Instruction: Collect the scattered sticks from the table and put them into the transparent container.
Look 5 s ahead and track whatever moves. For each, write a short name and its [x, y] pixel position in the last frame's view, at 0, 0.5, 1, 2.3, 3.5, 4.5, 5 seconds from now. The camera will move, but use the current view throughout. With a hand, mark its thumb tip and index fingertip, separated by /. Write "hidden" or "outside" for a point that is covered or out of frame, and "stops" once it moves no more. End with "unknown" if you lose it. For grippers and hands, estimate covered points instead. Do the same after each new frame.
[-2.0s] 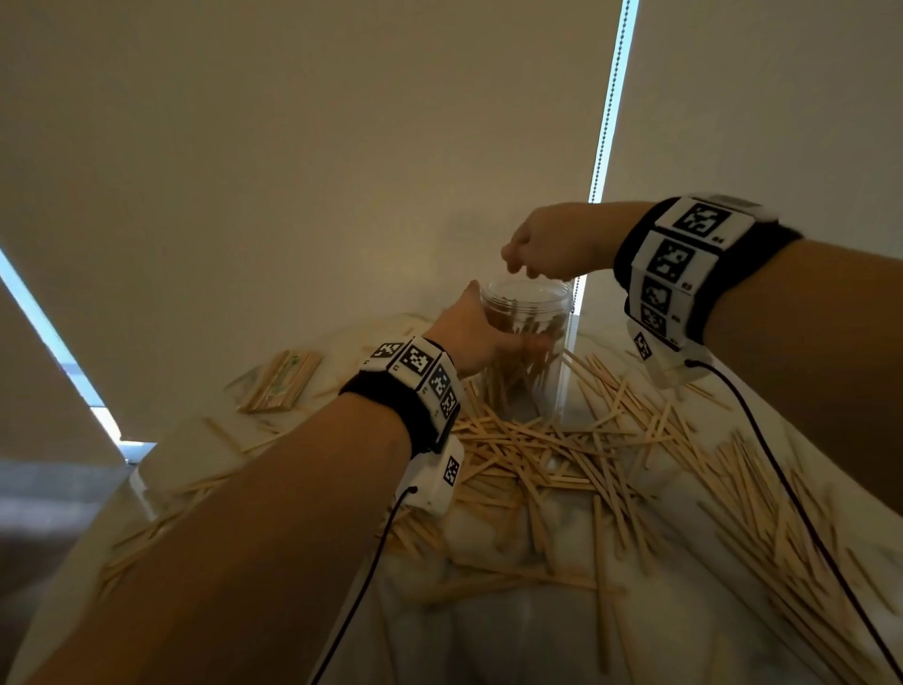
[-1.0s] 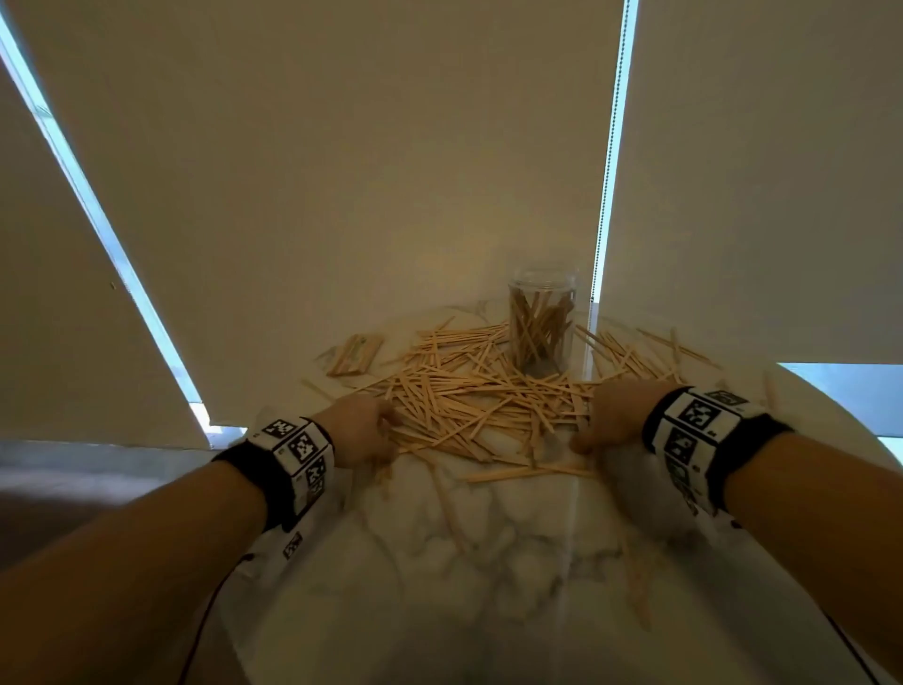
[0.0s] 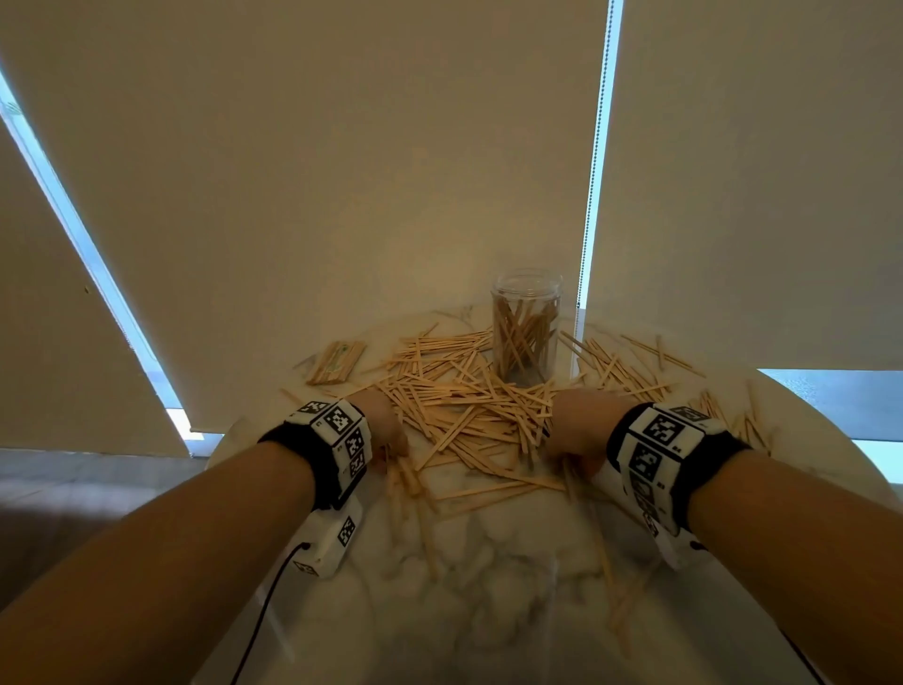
bundle of wooden sticks: hidden [397, 443] [470, 416] [468, 386] [453, 387] [493, 325] [440, 335]
left hand: [413, 455]/[395, 453] [387, 408]/[399, 412] [465, 311]/[465, 366] [449, 332]/[493, 371] [450, 342]/[460, 354] [445, 256]/[474, 316] [424, 298]/[439, 315]
right hand: [550, 452]/[571, 450] [578, 435]/[590, 437] [482, 397]/[491, 398] [460, 360]/[472, 371] [484, 438]/[492, 429] [494, 323]/[491, 341] [460, 356]/[450, 364]

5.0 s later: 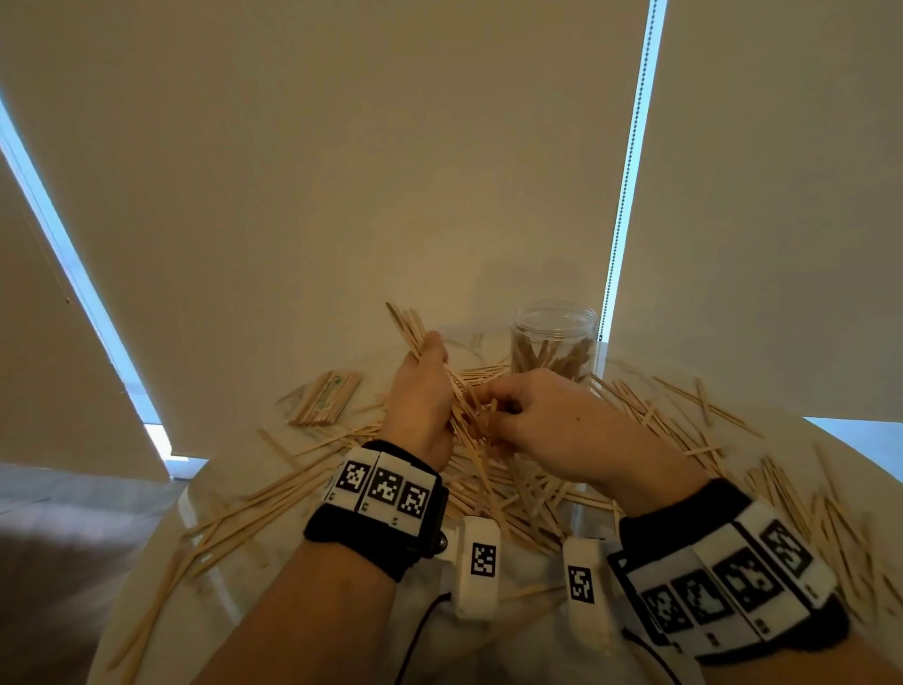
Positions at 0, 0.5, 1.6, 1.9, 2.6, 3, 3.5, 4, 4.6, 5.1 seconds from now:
bundle of wooden sticks: [451, 384] [443, 383] [422, 352] [464, 338] [488, 369] [509, 389] [505, 406] [506, 386] [553, 324] [541, 340]
left hand: [433, 334]/[450, 356] [427, 316]/[451, 336] [407, 303]/[423, 315] [469, 309]/[487, 328] [429, 285]/[434, 292] [501, 334]/[509, 367] [513, 359]/[499, 390] [491, 345]/[499, 367] [613, 347]/[510, 289] [595, 356]/[520, 301]
right hand: [477, 415]/[464, 425] [514, 373]/[503, 370] [448, 447]/[470, 415] [485, 393]/[488, 396] [512, 405]/[532, 423] [518, 409]/[536, 421] [509, 424]/[511, 408] [512, 349]/[547, 390] [551, 286]/[565, 290] [533, 303]/[554, 310]

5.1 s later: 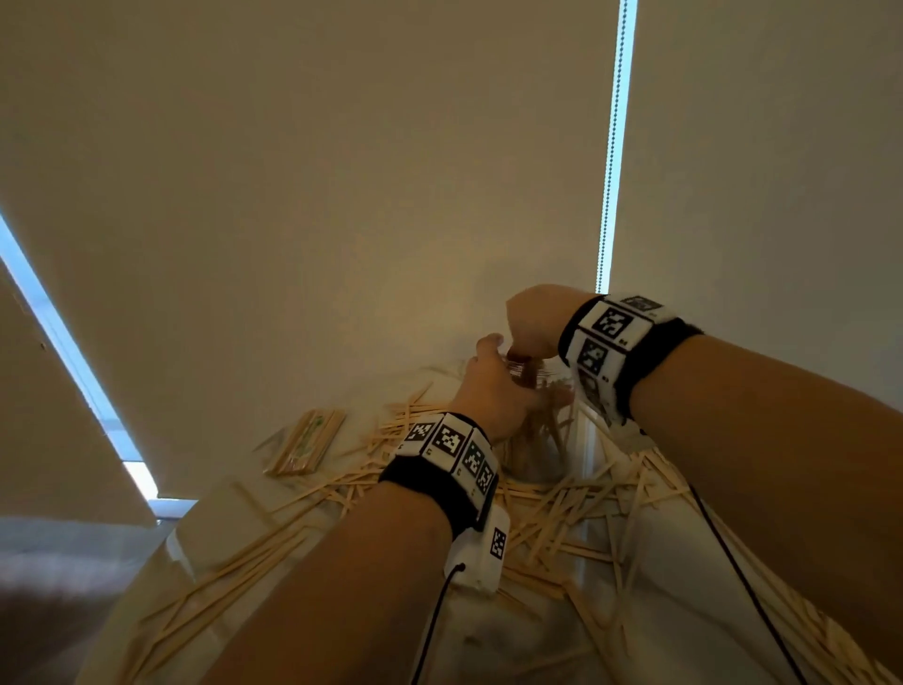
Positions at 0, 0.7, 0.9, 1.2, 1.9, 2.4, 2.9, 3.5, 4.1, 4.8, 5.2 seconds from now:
bundle of wooden sticks: hidden hidden hidden hidden hidden hidden [508, 613] [579, 555] [578, 556] [493, 565] [504, 570]
left hand: [582, 396]/[502, 333] [566, 400]/[497, 341] [547, 403]/[472, 351] [446, 506]/[414, 520] outside/[471, 680] outside [508, 626]/[534, 643] [589, 505]/[612, 595] [581, 498]/[602, 546] [501, 517]/[521, 564] [514, 530]/[533, 577]
right hand: [516, 337]/[537, 343] [508, 328]/[532, 335] [526, 324]/[548, 342] [546, 603]/[608, 614] [719, 673]/outside outside outside [672, 523]/[681, 548] [708, 577]/[734, 564] [613, 621]/[633, 592] [629, 616]/[640, 601]

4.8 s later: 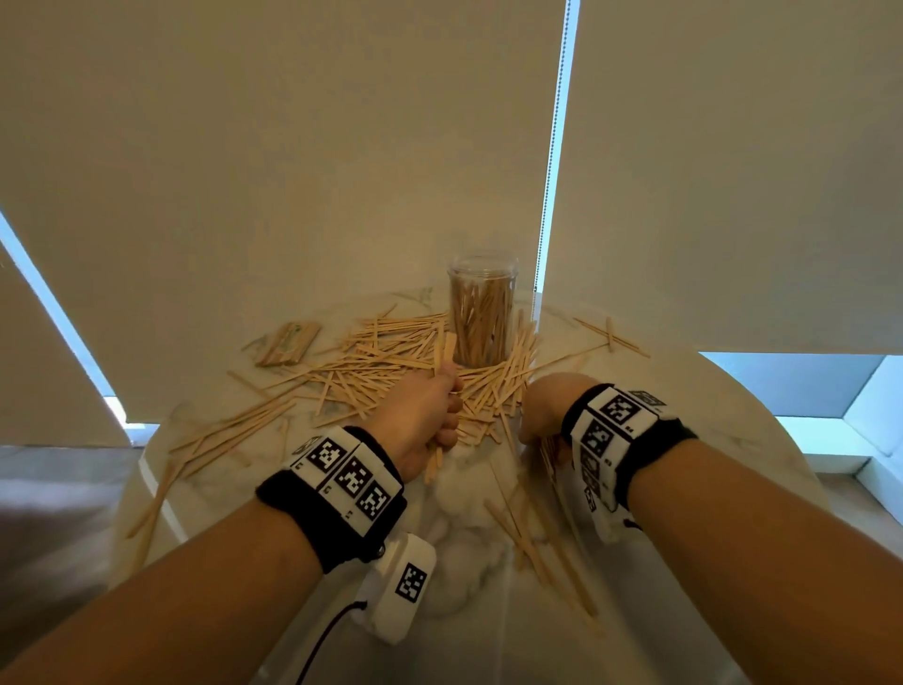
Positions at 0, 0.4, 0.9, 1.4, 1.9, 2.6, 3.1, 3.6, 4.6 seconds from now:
bundle of wooden sticks: [442, 391] [449, 393] [488, 377] [429, 351] [359, 333] [387, 328] [447, 367] [440, 387] [454, 356]
left hand: [448, 363]/[460, 387] [457, 370]/[468, 393] [504, 335]/[510, 379] [426, 322]/[456, 338] [360, 310]/[371, 319] [398, 317]/[412, 325] [477, 360]/[461, 390] [489, 402]/[489, 394] [444, 317]/[445, 343]
right hand: [522, 434]/[538, 422] [532, 428]/[541, 425] [518, 376]/[522, 390] [434, 348]/[432, 370] [409, 432]/[433, 381] [424, 410]/[438, 415] [452, 289]/[438, 312] [434, 334]/[475, 367] [467, 306]/[493, 348]

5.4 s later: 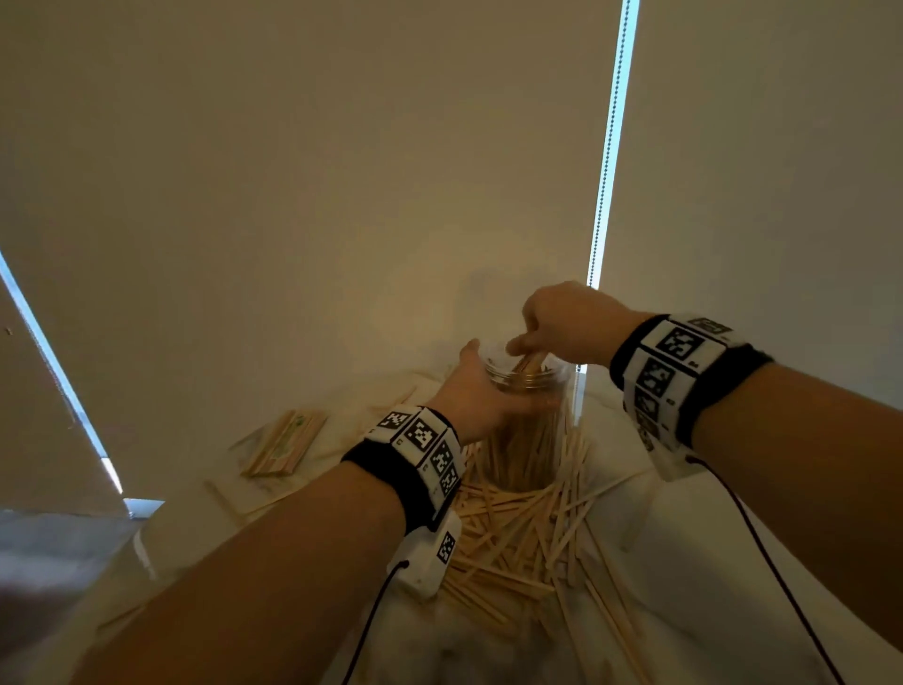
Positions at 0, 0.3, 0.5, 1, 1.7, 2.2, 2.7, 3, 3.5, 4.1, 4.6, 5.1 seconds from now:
bundle of wooden sticks: [531, 366] [528, 387] [521, 391] [523, 393] hidden hidden hidden hidden hidden hidden hidden hidden
bundle of wooden sticks: hidden hidden hidden hidden hidden hidden hidden hidden hidden hidden [435, 590] [163, 509]
left hand: [554, 401]/[473, 342] [542, 406]/[515, 387] [546, 415]/[509, 376] [551, 414]/[511, 379] [558, 411]/[511, 378] [360, 476]/[311, 496] [281, 656]/[225, 656] outside outside [323, 684]/outside [441, 519]/[478, 575] [227, 508]/[167, 531]
right hand: [508, 349]/[547, 344] [527, 358]/[539, 356] [507, 352]/[531, 358] [514, 351]/[510, 360] [508, 334]/[500, 347] [509, 567]/[575, 597] outside outside outside outside [440, 648]/[441, 661] outside

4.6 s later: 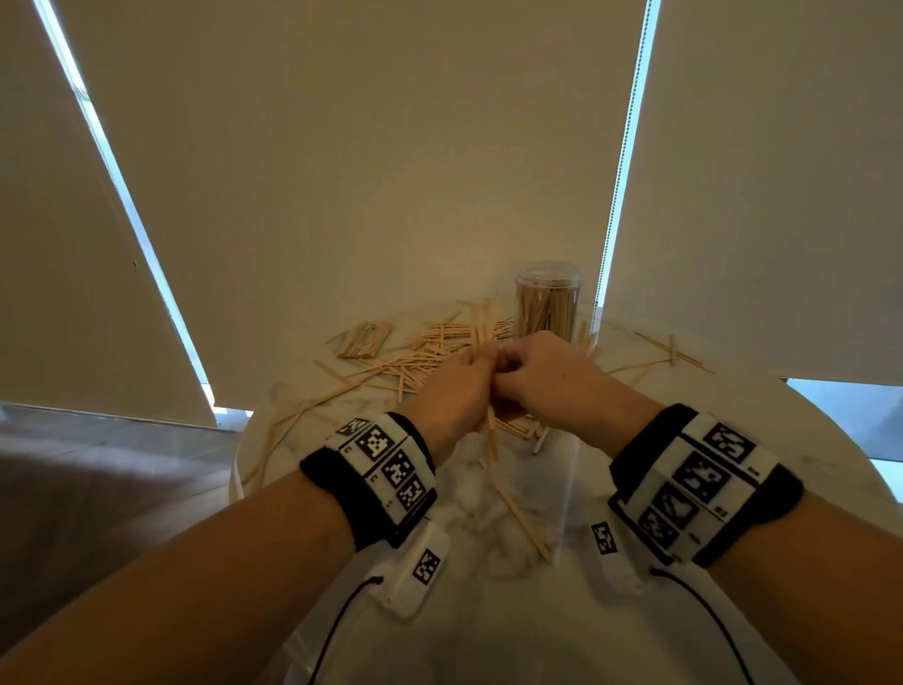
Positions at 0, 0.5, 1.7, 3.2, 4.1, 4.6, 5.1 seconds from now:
bundle of wooden sticks: [487, 370] [311, 349] [289, 363] [349, 380] [468, 276] [488, 262] [541, 269]
left hand: [491, 337]/[510, 377] [348, 352]/[313, 363] [304, 355]/[308, 361] [369, 382]/[356, 393] [468, 253]/[496, 277] [492, 254]/[514, 269] [561, 271]/[538, 304]
right hand: [491, 385]/[490, 395] [507, 493]/[531, 488] [330, 385]/[349, 374] [438, 375]/[449, 381] [484, 266]/[479, 274] [503, 262]/[502, 260] [548, 197]/[551, 166]

